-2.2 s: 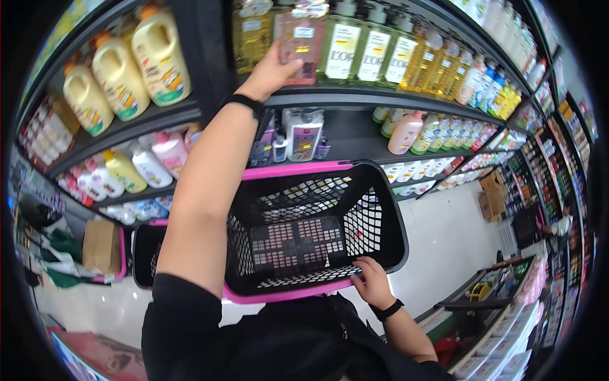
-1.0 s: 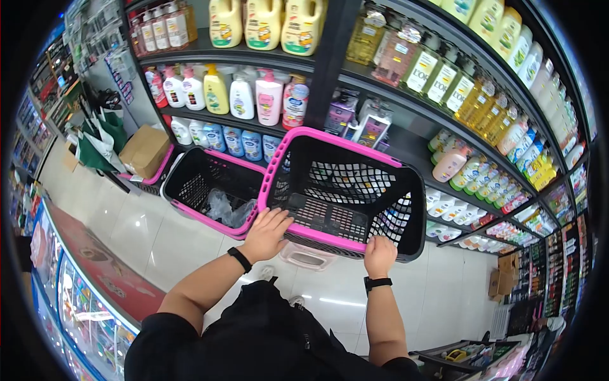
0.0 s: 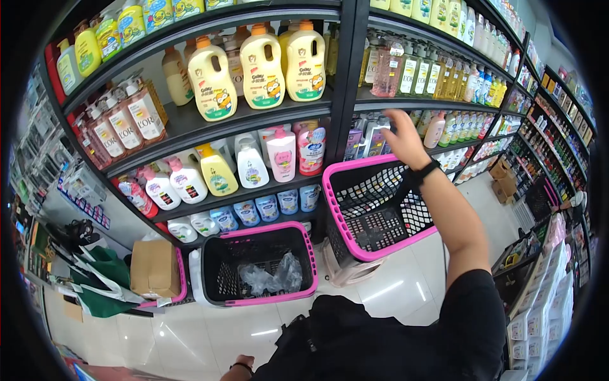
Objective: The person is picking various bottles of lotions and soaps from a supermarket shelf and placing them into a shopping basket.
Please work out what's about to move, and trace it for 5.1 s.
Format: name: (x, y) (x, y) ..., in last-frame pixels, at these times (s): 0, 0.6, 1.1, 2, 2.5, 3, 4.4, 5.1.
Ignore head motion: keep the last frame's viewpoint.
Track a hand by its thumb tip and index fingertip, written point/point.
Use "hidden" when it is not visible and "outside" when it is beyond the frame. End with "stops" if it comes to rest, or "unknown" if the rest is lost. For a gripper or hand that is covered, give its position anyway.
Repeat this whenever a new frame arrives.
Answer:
cream baby wash bottle with orange pump: (305, 64) (303, 63) (304, 67) (301, 225) (368, 201) (353, 222) (345, 207) (345, 207)
left hand: (255, 360)/(254, 362) (268, 337)/(266, 341) (265, 337)/(264, 339) (301, 242)/(295, 202) (346, 225)/(323, 198) (352, 233)/(332, 209) (319, 238)/(315, 234) (231, 282)/(233, 281)
right hand: (383, 130)/(386, 112) (314, 44)/(322, 42) (314, 42)/(321, 48) (306, 214)/(302, 201) (380, 193)/(372, 185) (359, 218)/(358, 216) (361, 156)/(358, 151) (269, 47)/(267, 57)

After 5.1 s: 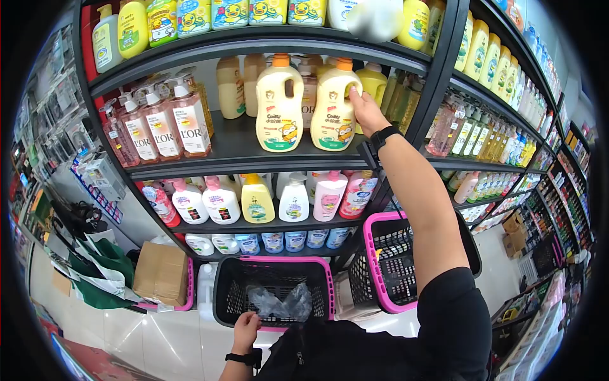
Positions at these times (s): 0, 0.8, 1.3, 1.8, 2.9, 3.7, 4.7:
cream baby wash bottle with orange pump: (336, 109) (331, 264) (405, 265) (405, 267) (369, 276) (380, 271) (380, 271)
cream baby wash bottle with orange pump: (280, 107) (280, 107) (280, 107) (280, 107) (280, 107) (280, 107) (287, 120)
left hand: (256, 316)/(256, 314) (336, 288)/(322, 248) (404, 289)/(397, 255) (381, 285)/(373, 270) (381, 285)/(369, 272) (318, 304)/(312, 297) (231, 319)/(231, 315)
right hand: (350, 86)/(341, 94) (347, 254)/(334, 244) (418, 271)/(409, 256) (408, 274)/(404, 266) (372, 276)/(369, 272) (394, 206)/(390, 198) (297, 85)/(296, 100)

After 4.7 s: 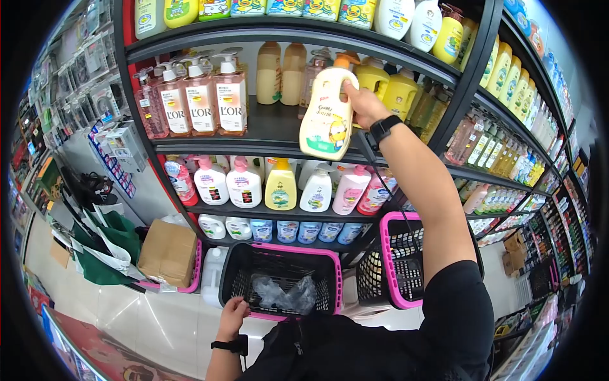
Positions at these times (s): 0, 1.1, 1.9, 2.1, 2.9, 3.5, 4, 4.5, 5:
cream baby wash bottle with orange pump: (329, 110) (428, 254) (376, 290) (376, 290) hidden hidden hidden hidden (386, 285)
pink L'OR pump bottle with white label: (231, 100) (231, 100) (231, 100) (231, 100) (231, 100) (231, 101) (249, 153) (339, 279) (427, 257)
left hand: (244, 303)/(243, 298) (399, 275)/(388, 254) (395, 280)/(380, 273) (397, 279)/(381, 273) (315, 303)/(305, 297) (239, 308)/(233, 304) (229, 277)/(225, 265) (338, 295)/(332, 273) (413, 276)/(409, 257)
right hand: (343, 80)/(339, 93) (436, 260)/(430, 252) (384, 295)/(376, 286) (385, 295)/(377, 285) (390, 207)/(387, 199) (226, 100)/(245, 86) (244, 154)/(246, 138) (358, 269)/(350, 242) (449, 245)/(447, 233)

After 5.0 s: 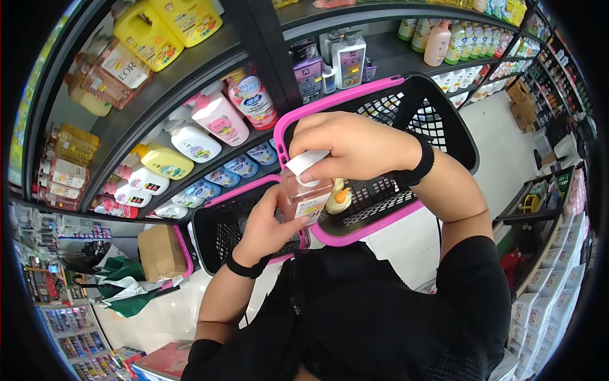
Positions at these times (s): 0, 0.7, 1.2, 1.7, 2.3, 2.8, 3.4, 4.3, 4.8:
pink L'OR pump bottle with white label: (305, 191) (356, 155) (339, 156) (339, 155) hidden hidden hidden hidden (342, 154)
pink L'OR pump bottle with white label: (69, 173) (69, 173) (69, 173) (69, 173) (69, 173) (68, 170) (122, 225) (336, 177) (353, 168)
left hand: (305, 220)/(290, 192) (276, 263)/(265, 259) (287, 328)/(284, 329) (271, 299)/(266, 302) (224, 281)/(227, 287) (244, 311)/(246, 316) (145, 255)/(143, 243) (318, 211)/(304, 178) (308, 239)/(299, 220)
right hand: (311, 177)/(296, 156) (353, 155)/(351, 147) (344, 154)/(340, 150) (345, 155)/(339, 142) (120, 169)/(105, 158) (74, 181)/(76, 160) (132, 246)/(127, 224) (346, 164)/(341, 147) (359, 170)/(352, 160)

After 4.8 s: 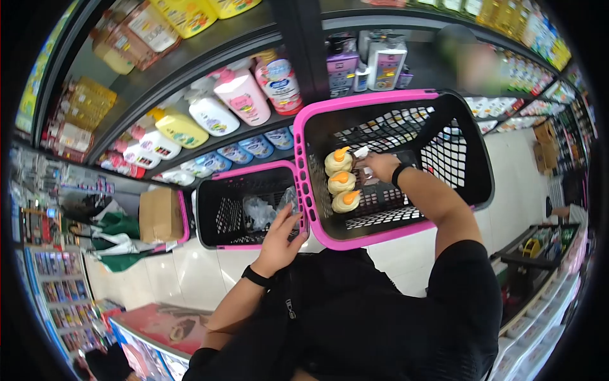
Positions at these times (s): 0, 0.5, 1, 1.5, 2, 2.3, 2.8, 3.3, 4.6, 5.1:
pink L'OR pump bottle with white label: (367, 172) (360, 161) (361, 168) stops
pink L'OR pump bottle with white label: (72, 133) (72, 133) (72, 133) (72, 133) (74, 135) (80, 166) (178, 226) (297, 218) (362, 180) (366, 180)
left hand: (307, 237)/(302, 216) (268, 313)/(259, 312) (255, 272)/(252, 272) (236, 277)/(238, 282) (218, 282)/(219, 280) (161, 241)/(163, 240) (196, 244)/(193, 216) (299, 236)/(292, 197) (264, 289)/(261, 291) (259, 294)/(258, 302)
right hand: (373, 176)/(368, 164) (366, 167)/(360, 163) (334, 145)/(335, 142) (100, 140)/(95, 127) (78, 145)/(81, 129) (88, 179)/(87, 160) (181, 220)/(179, 186) (309, 220)/(303, 195) (370, 182)/(366, 174) (358, 162)/(358, 153)

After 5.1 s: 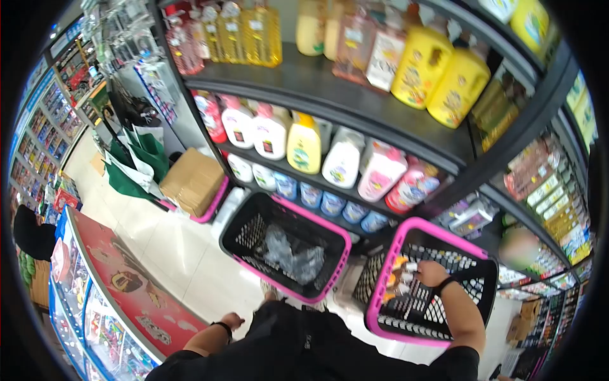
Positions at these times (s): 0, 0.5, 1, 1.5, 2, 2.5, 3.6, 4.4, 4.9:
plastic-wrapped pink pump bottle: (184, 45) (184, 45) (186, 46) (199, 169) (359, 291) (456, 320) (400, 301) (403, 310) (403, 310)
left hand: (245, 320)/(238, 325) (218, 276)/(218, 283) (204, 302)/(206, 303) (197, 215)/(199, 187) (334, 304)/(338, 276) (399, 312)/(410, 282) (267, 326)/(260, 322) (280, 334)/(278, 331) (291, 337)/(289, 334)
right hand: (417, 277)/(419, 270) (220, 95)/(223, 82) (186, 63)/(202, 47) (204, 203)/(210, 176) (367, 301)/(378, 263) (447, 320)/(457, 302) (396, 306)/(395, 299) (425, 308)/(428, 300) (450, 351)/(465, 342)

